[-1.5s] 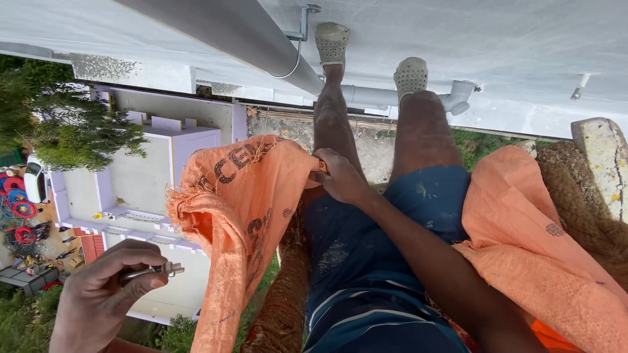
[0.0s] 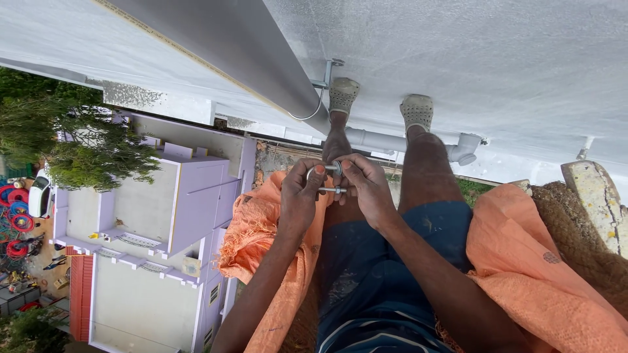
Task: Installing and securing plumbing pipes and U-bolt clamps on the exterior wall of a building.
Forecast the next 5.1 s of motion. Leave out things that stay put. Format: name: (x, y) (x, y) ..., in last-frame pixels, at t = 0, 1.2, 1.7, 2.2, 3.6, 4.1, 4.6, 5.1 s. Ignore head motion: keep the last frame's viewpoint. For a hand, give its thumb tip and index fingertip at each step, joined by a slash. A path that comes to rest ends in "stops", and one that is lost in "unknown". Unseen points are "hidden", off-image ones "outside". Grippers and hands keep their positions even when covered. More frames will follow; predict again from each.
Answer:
small steel U-bolt: (323, 179) (311, 193) (318, 194) (325, 193) (317, 185) (319, 185) (317, 189) (314, 190)
small steel hex nut: (339, 168) (330, 181) (335, 181) (342, 180) (333, 169) (336, 170) (337, 174) (341, 171)
small steel hex nut: (338, 190) (328, 202) (334, 203) (337, 202) (333, 192) (332, 192) (331, 197) (329, 199)
thin steel washer: (335, 168) (323, 181) (330, 182) (333, 181) (324, 172) (324, 172) (324, 176) (321, 178)
left hand: (322, 168)/(325, 168) (307, 178)/(316, 183) (312, 181)/(322, 184) (317, 182)/(325, 185) (306, 172)/(317, 175) (308, 171)/(317, 176) (306, 175)/(315, 181) (304, 178)/(313, 183)
right hand: (346, 164)/(333, 167) (328, 186)/(328, 173) (335, 186)/(336, 172) (346, 178)/(342, 179) (335, 166)/(328, 164) (339, 164)/(335, 175) (339, 169)/(334, 178) (341, 171)/(333, 171)

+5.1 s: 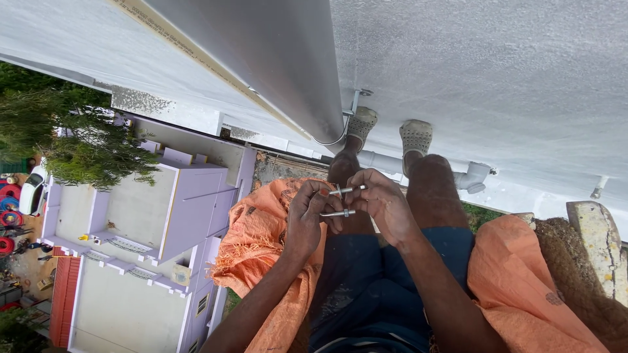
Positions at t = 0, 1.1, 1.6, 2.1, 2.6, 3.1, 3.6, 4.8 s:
small steel U-bolt: (332, 203) (319, 196) stops
small steel hex nut: (362, 186) (358, 198) hidden hidden hidden hidden hidden hidden
small steel hex nut: (346, 213) hidden hidden (346, 202) (345, 200) (344, 199) hidden hidden
thin steel washer: (339, 191) (325, 182) stops
left hand: (322, 189)/(330, 196) (307, 182)/(317, 188) (310, 185)/(319, 189) stops
right hand: (363, 187)/(353, 186) (338, 201)/(342, 195) (342, 196)/(340, 202) (339, 208)/(338, 200) (342, 199)/(340, 201) (339, 206)/(337, 191) (341, 196)/(339, 199) (341, 195)/(340, 203)

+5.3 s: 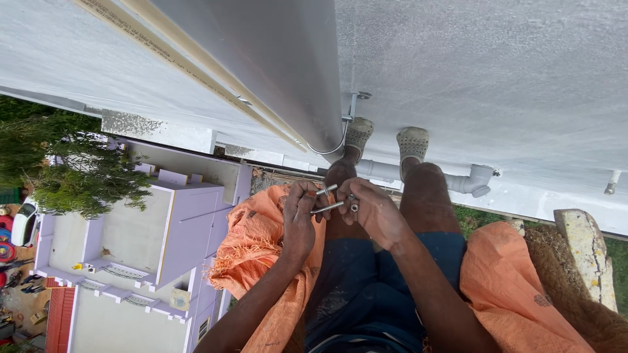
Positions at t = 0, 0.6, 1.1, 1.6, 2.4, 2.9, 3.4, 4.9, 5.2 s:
small steel U-bolt: (323, 200) (335, 210) (332, 199) (342, 230) (349, 246) (357, 237) (362, 242) (358, 240) (355, 241)
thin steel washer: (327, 190) (369, 184) (402, 179) hidden hidden hidden hidden hidden hidden
left hand: (309, 194)/(319, 196) (328, 195)/(333, 199) (329, 198)/(338, 191) (332, 225)/(345, 231) (348, 238)/(345, 245) (351, 236)/(354, 239) (371, 236)/(355, 252) (361, 244)/(363, 240) (358, 249)/(357, 242)
right hand: (358, 181)/(344, 192) (344, 195)/(345, 197) (410, 153)/(399, 153) (357, 113)/(352, 83) (353, 109)/(353, 96) (352, 105)/(354, 93) (350, 102)/(352, 90) (354, 102)/(359, 87) (367, 112)/(369, 96)

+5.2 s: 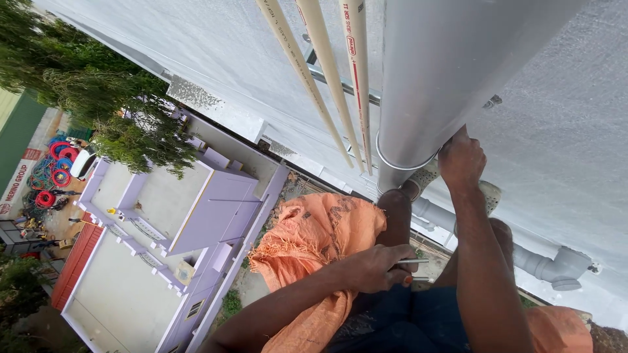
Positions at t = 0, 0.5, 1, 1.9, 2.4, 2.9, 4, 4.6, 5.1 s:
small steel U-bolt: (408, 269) (402, 268) (400, 263) (393, 272) (399, 278) (399, 281) (377, 254) (360, 232) (410, 264)
left hand: (410, 277)/(410, 270) (399, 275)/(396, 271) (391, 272)/(390, 271) (376, 277)/(383, 279) (379, 282)/(388, 285) (381, 288)/(392, 287) (373, 263)/(373, 261) (356, 247)/(351, 246) unknown
right hand: (449, 142)/(456, 127) (448, 144)/(459, 138) (441, 137)/(455, 114) (439, 141)/(453, 126) (464, 147)/(474, 137) (473, 141)/(482, 136) (492, 108)/(502, 86) (484, 95)/(489, 71) (499, 118)/(497, 108)

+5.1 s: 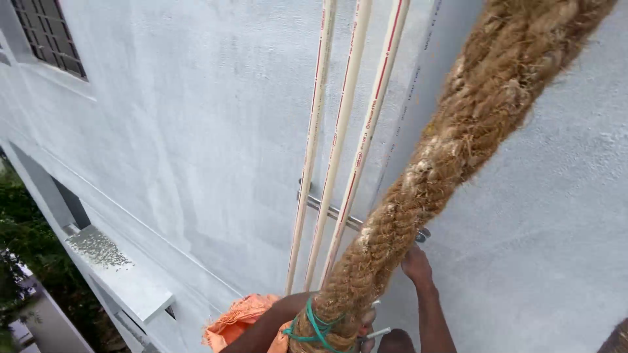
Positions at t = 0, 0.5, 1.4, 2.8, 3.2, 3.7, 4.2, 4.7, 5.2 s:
small steel U-bolt: outside outside (362, 309) (358, 299) (354, 297) (358, 296) (362, 292) (357, 292) (357, 290)
right hand: (396, 248)/(392, 242) (486, 274)/(482, 282) (391, 275)/(395, 285) (373, 262)/(385, 273) (395, 254)/(401, 262) (369, 264)/(369, 270) (384, 256)/(389, 264) (388, 260)/(383, 260) (373, 261)/(389, 272)

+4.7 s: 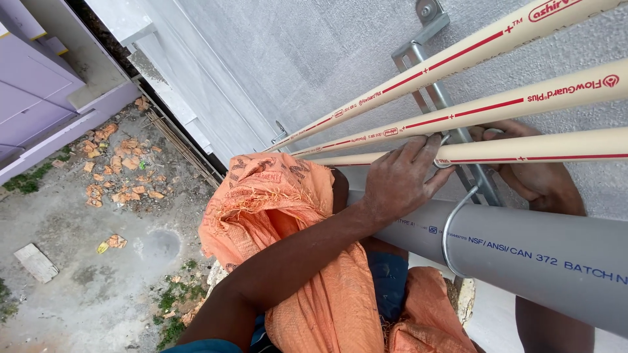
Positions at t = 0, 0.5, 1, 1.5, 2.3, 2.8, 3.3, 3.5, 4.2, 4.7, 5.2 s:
right hand: (485, 135)/(473, 131) (477, 129)/(474, 149) (491, 133)/(468, 136) (490, 132)/(465, 130) (466, 142)/(456, 142) (484, 130)/(461, 130) (472, 154)/(469, 125) (471, 158)/(469, 130) (506, 125)/(485, 124) (482, 126)/(467, 127) (479, 127)/(460, 121)

